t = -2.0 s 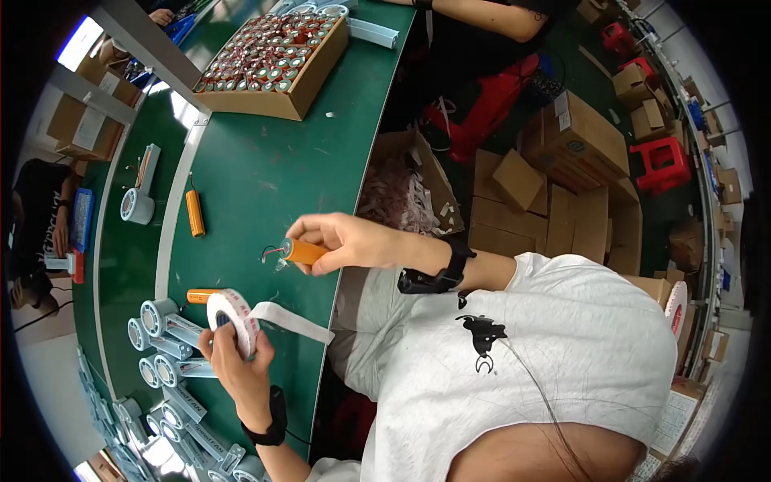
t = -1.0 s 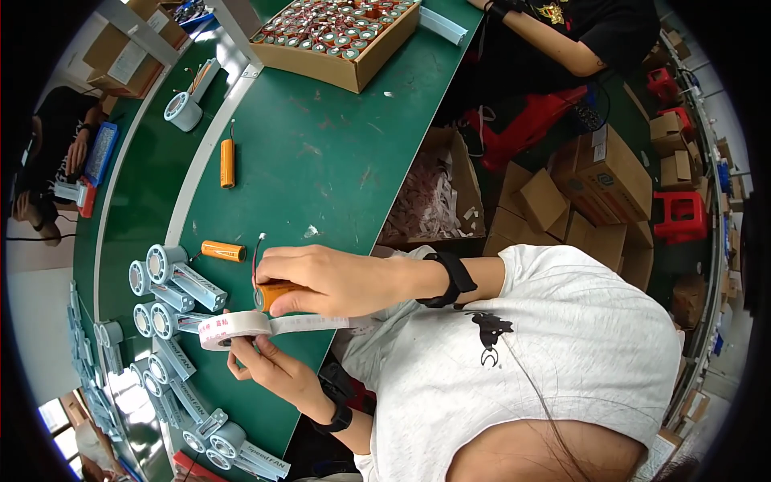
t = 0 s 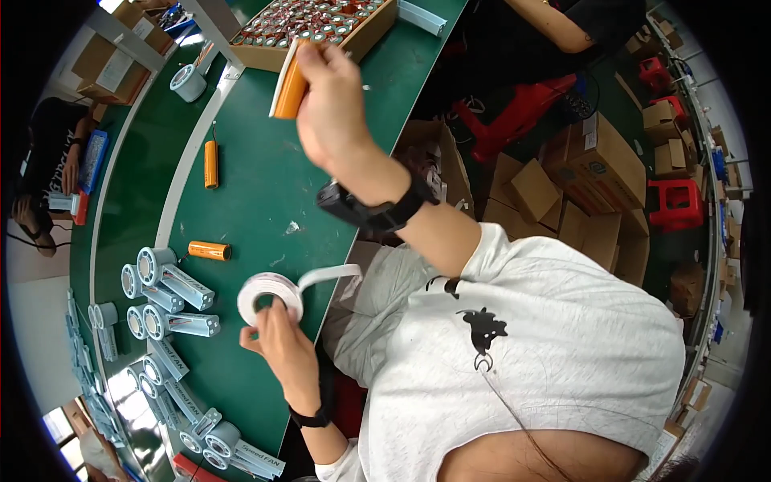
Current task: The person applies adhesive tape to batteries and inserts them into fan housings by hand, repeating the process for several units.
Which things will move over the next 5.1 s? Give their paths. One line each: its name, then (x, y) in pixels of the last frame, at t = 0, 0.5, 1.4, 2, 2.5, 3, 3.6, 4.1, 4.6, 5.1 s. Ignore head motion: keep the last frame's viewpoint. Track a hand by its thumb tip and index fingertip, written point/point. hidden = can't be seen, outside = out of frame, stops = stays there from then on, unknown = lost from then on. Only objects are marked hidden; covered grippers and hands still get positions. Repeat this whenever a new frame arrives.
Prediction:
white tape roll: (270, 300) (263, 268) stops
orange battery: (289, 82) (290, 158) (318, 345) (293, 324) (279, 311) (171, 222) (204, 96) (204, 96) (183, 99) (182, 89)
orange battery: (211, 164) (211, 164) (211, 164) (211, 164) (211, 164) (211, 164) (211, 164) (211, 164) (211, 164) (205, 185)
light blue fan housing: (178, 323) (181, 324) (258, 337) (245, 345) (253, 332) (152, 244) (188, 114) (188, 114) (175, 111) (184, 96)
pair of light blue fan housings: (105, 327) (105, 327) (105, 327) (105, 327) (105, 327) (105, 327) (116, 225) (109, 214) (169, 363) (208, 389)
left hand: (291, 303)/(285, 301) (169, 341)/(154, 314) (254, 340)/(249, 342) (247, 341)/(246, 343) (262, 341)/(223, 321) (156, 275)/(115, 246) (124, 237)/(95, 217) (117, 236)/(98, 232) (203, 382)/(169, 395) (266, 314)/(229, 293)
right hand: (306, 45)/(292, 49) (246, 373)/(239, 365) (310, 344)/(291, 331) (281, 338)/(269, 336) (274, 317)/(251, 313) (278, 156)/(266, 130) (336, 140)/(333, 137) (249, 117)/(235, 102) (197, 102)/(193, 97) (210, 185)/(208, 179)

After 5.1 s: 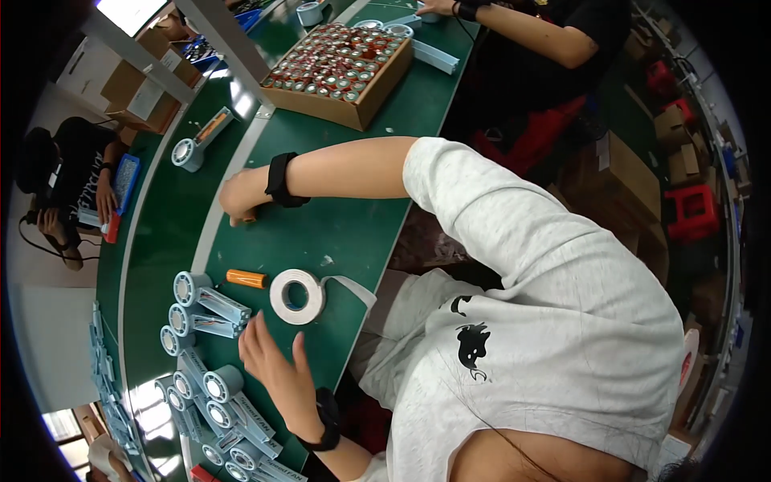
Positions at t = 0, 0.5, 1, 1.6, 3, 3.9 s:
white tape roll: (296, 296) (290, 337) (285, 392) (276, 360) (295, 304) (295, 304)
orange battery: (239, 218) (356, 303) (351, 336) (288, 310) (335, 321) (349, 374)
light blue fan housing: (200, 323) (200, 323) (200, 323) (200, 323) (199, 329) (297, 378)
left hand: (296, 338)/(261, 317) (320, 347)/(295, 332) (293, 398)/(271, 377) (291, 355)/(280, 356) (180, 350)/(161, 311) (292, 394)/(292, 380)
right hand: (241, 217)/(240, 211) (338, 336)/(333, 317) (340, 351)/(331, 335) (272, 319)/(264, 301) (348, 341)/(320, 332) (364, 377)/(356, 371)

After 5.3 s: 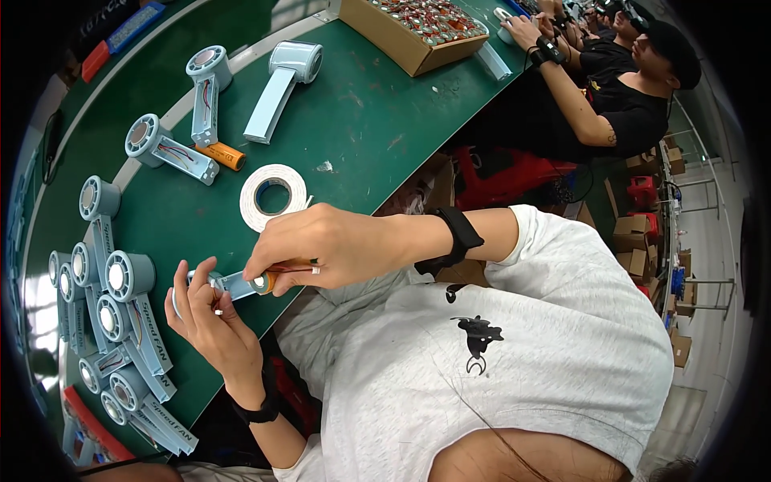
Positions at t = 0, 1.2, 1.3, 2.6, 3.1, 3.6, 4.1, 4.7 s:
orange battery: (272, 280) (277, 260) (295, 259) outside stops
light blue fan housing: (229, 287) (271, 276) (284, 272) outside stops
bunch of orange batteries: hidden hidden hidden (385, 13) outside (342, 66) (364, 63) (364, 63)
left hand: (217, 292)/(216, 288) (213, 317)/(201, 279) (204, 322)/(191, 281) (140, 232)/(136, 205) (141, 253)/(139, 232) (149, 235)/(153, 214) (155, 162)/(137, 154) (191, 188)/(153, 167)
right hand: (285, 293)/(261, 282) (244, 280)/(231, 260) (251, 265)/(237, 246) outside/(392, 4) outside (348, 25)/(360, 39) (386, 65)/(392, 61) (381, 116)/(388, 105)

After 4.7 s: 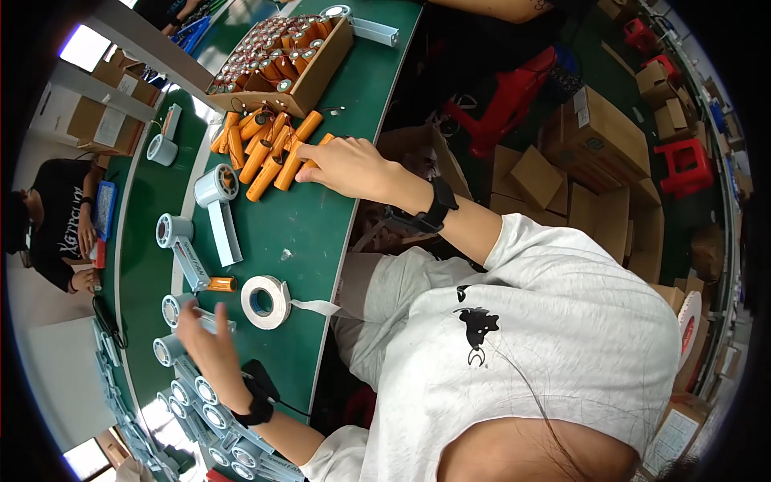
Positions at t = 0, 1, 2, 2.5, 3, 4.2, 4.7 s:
white tape roll: (265, 301) (184, 351) (235, 365) (263, 355) (259, 365) stops
pair of light blue fan housings: (225, 416) (225, 416) (225, 416) (225, 416) (225, 416) (146, 401) outside
orange battery: (318, 152) (291, 266) (220, 307) (215, 251) (317, 187) (347, 141) (381, 71)
left hand: (218, 315)/(186, 318) (198, 357)/(179, 335) (249, 357)/(247, 355) (272, 353)/(271, 354) (240, 407)/(210, 420) (166, 416)/(127, 427) outside
right hand: (306, 176)/(308, 158) (287, 302)/(280, 282) (229, 327)/(218, 314) (214, 211)/(216, 206) (328, 160)/(325, 151) (319, 151)/(320, 140) (336, 89)/(345, 84)

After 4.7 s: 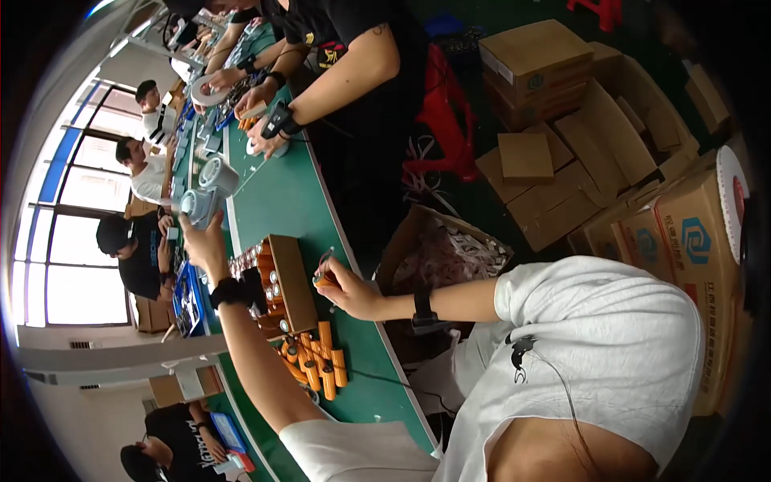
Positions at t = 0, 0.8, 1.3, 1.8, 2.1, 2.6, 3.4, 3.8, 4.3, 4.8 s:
pair of light blue fan housings: (208, 193) (265, 200) stops
orange battery: (326, 283) (341, 271) (334, 276) (324, 274) (323, 278) (322, 300) (338, 277) (338, 269) stops
light blue fan housing: (304, 432) (304, 432) (301, 418) (270, 425) (166, 296) (224, 219) hidden hidden hidden hidden
light blue fan housing: (311, 405) (311, 405) (311, 405) (279, 424) (175, 290) hidden hidden hidden hidden hidden
left hand: (220, 212)/(184, 212) (233, 369)/(210, 371) (316, 421)/(307, 415) (285, 440)/(291, 441) (183, 308)/(191, 311) (231, 223)/(228, 224) outside outside outside outside
right hand: (318, 288)/(320, 277) (329, 263)/(328, 255) (320, 269)/(323, 260) (314, 283)/(317, 276) (317, 282)/(319, 273) (320, 299)/(320, 288) (325, 271)/(322, 264) (324, 259)/(323, 254) stops

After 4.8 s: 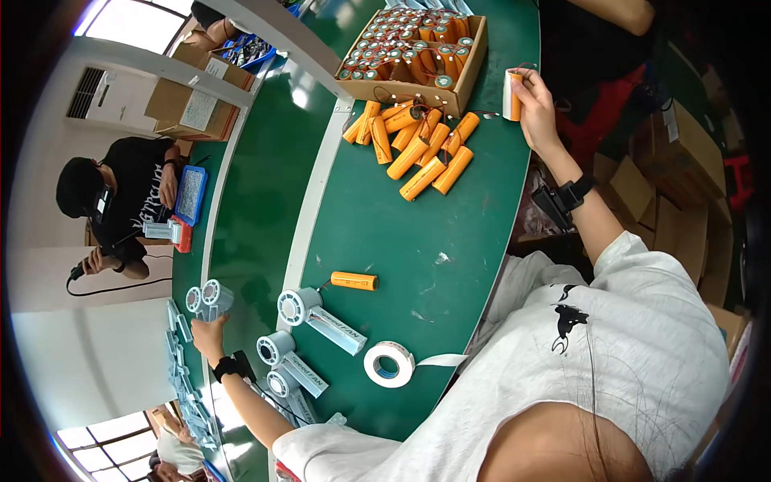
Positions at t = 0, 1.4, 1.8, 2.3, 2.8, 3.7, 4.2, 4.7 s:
orange battery: (513, 95) (601, 172) (503, 174) (501, 128) (491, 103) (502, 50) (515, 51) (526, 156)
light blue fan housing: (319, 318) (319, 318) (310, 320) (284, 338) (138, 353) outside hidden hidden
pair of light blue fan housings: (208, 301) outside outside outside outside hidden hidden hidden
light blue fan housing: hidden hidden (291, 389) (291, 389) (291, 389) (291, 389) (291, 389) (285, 410)
left hand: (223, 317)/(200, 322) (515, 94)/(480, 65) (332, 324)/(310, 339) (298, 358)/(291, 368) (177, 397)/(159, 389) outside (350, 228)/(314, 190) (299, 424)/(284, 417)
right hand: (515, 78)/(509, 72) (599, 160)/(595, 153) (500, 159)/(488, 147) (491, 116)/(486, 106) (479, 81)/(476, 79) (495, 46)/(505, 52) (511, 31)/(508, 34) (534, 140)/(520, 124)

